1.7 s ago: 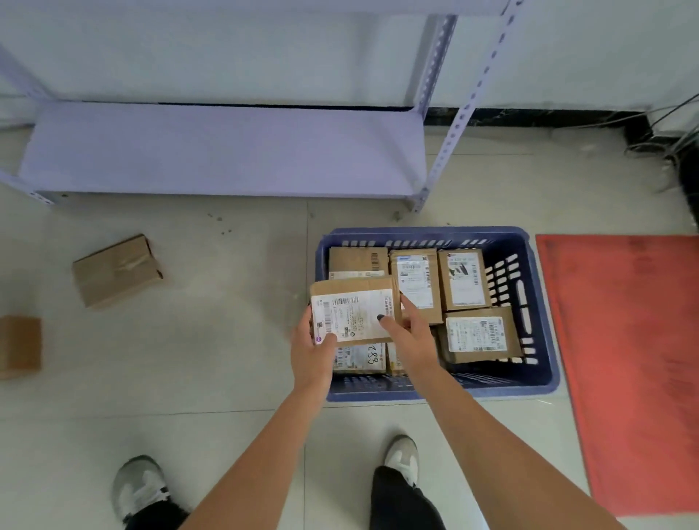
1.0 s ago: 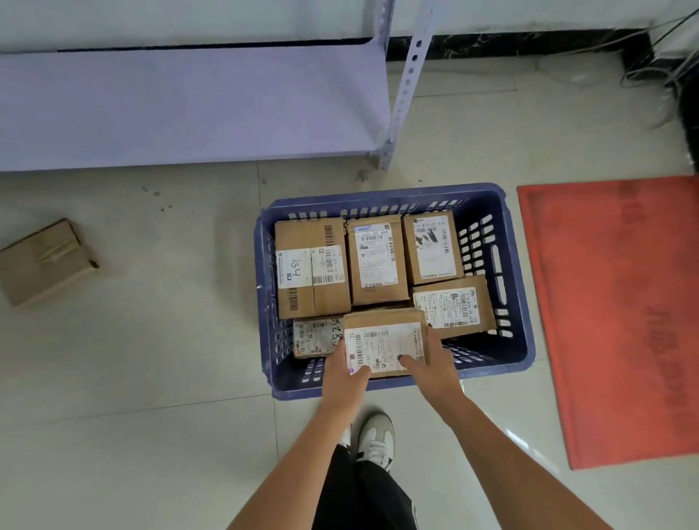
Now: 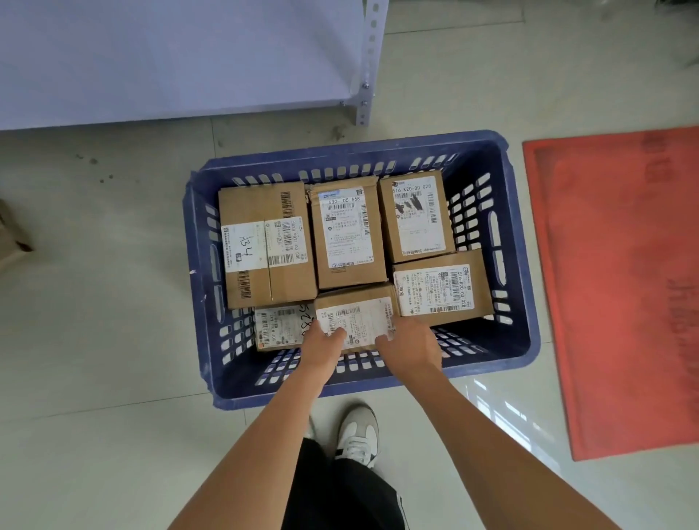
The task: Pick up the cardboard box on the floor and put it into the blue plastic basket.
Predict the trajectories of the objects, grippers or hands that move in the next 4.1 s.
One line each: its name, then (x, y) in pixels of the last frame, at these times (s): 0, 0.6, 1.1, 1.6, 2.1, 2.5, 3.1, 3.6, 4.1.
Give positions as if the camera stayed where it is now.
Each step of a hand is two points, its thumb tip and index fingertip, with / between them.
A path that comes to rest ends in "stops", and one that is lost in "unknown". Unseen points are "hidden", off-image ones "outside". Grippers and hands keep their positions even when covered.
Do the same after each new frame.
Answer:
small cardboard box with orange tape: outside outside outside outside outside outside outside (67, 263) (274, 306)
left hand: (339, 331)/(338, 320) (298, 317)/(280, 281) outside outside outside outside outside outside (192, 335)/(185, 327)
right hand: (386, 333)/(391, 328) (324, 312)/(346, 273) outside outside outside outside outside (48, 293)/(112, 222) (312, 328)/(330, 308)

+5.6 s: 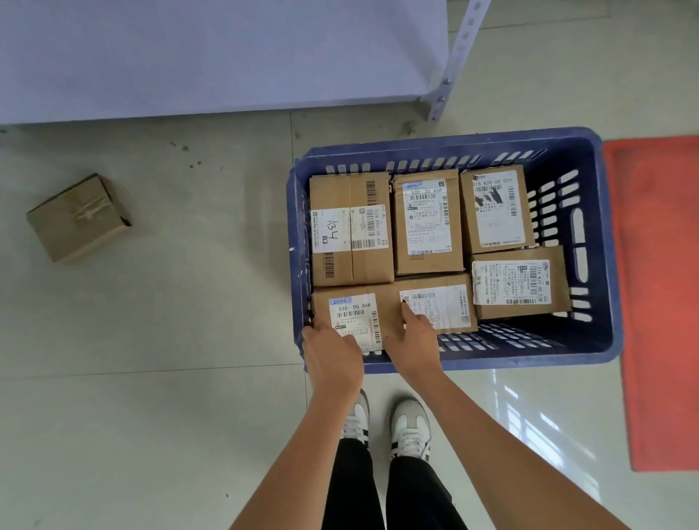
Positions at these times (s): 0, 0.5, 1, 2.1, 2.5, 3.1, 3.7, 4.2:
flat taped cardboard box marked 7786: (78, 217) (78, 217) (78, 217) (78, 217) (78, 217) (74, 219) (15, 237) (125, 183)
left hand: (337, 335)/(327, 318) (345, 321)/(335, 293) (341, 320)/(339, 296) outside outside (60, 251)/(46, 239) outside (78, 223)/(79, 200)
right hand: (390, 335)/(403, 301) (385, 333)/(394, 301) (382, 326)/(388, 309) (37, 238)/(79, 186) (6, 242)/(31, 201) (102, 234)/(113, 205) (44, 235)/(64, 221) (155, 179)/(191, 147)

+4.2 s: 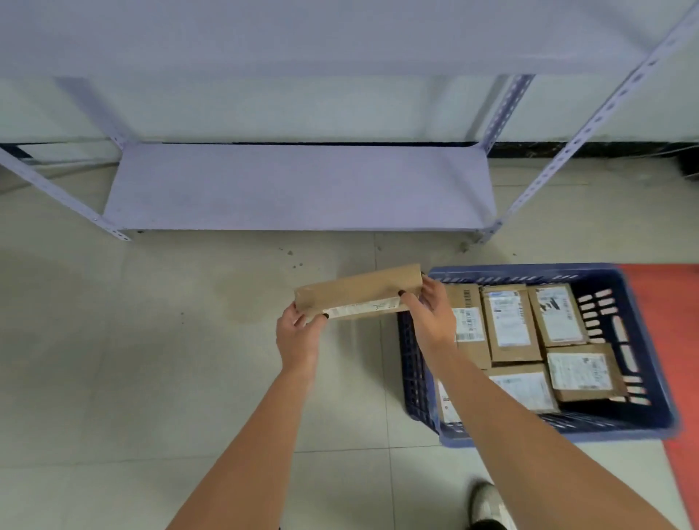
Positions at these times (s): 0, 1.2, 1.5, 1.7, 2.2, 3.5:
flat taped cardboard box marked 7786: (359, 293) (507, 338) (506, 344) (506, 339) (496, 336) (461, 321)
left hand: (325, 317)/(314, 301) (482, 353)/(455, 325) (475, 336)/(464, 307) (483, 325)/(464, 302) (473, 320)/(452, 293) (459, 346)/(448, 327)
right hand: (402, 294)/(416, 275) (551, 341)/(550, 322) (543, 350)/(556, 319) (542, 355)/(546, 330) (528, 366)/(531, 342) (485, 359)/(496, 337)

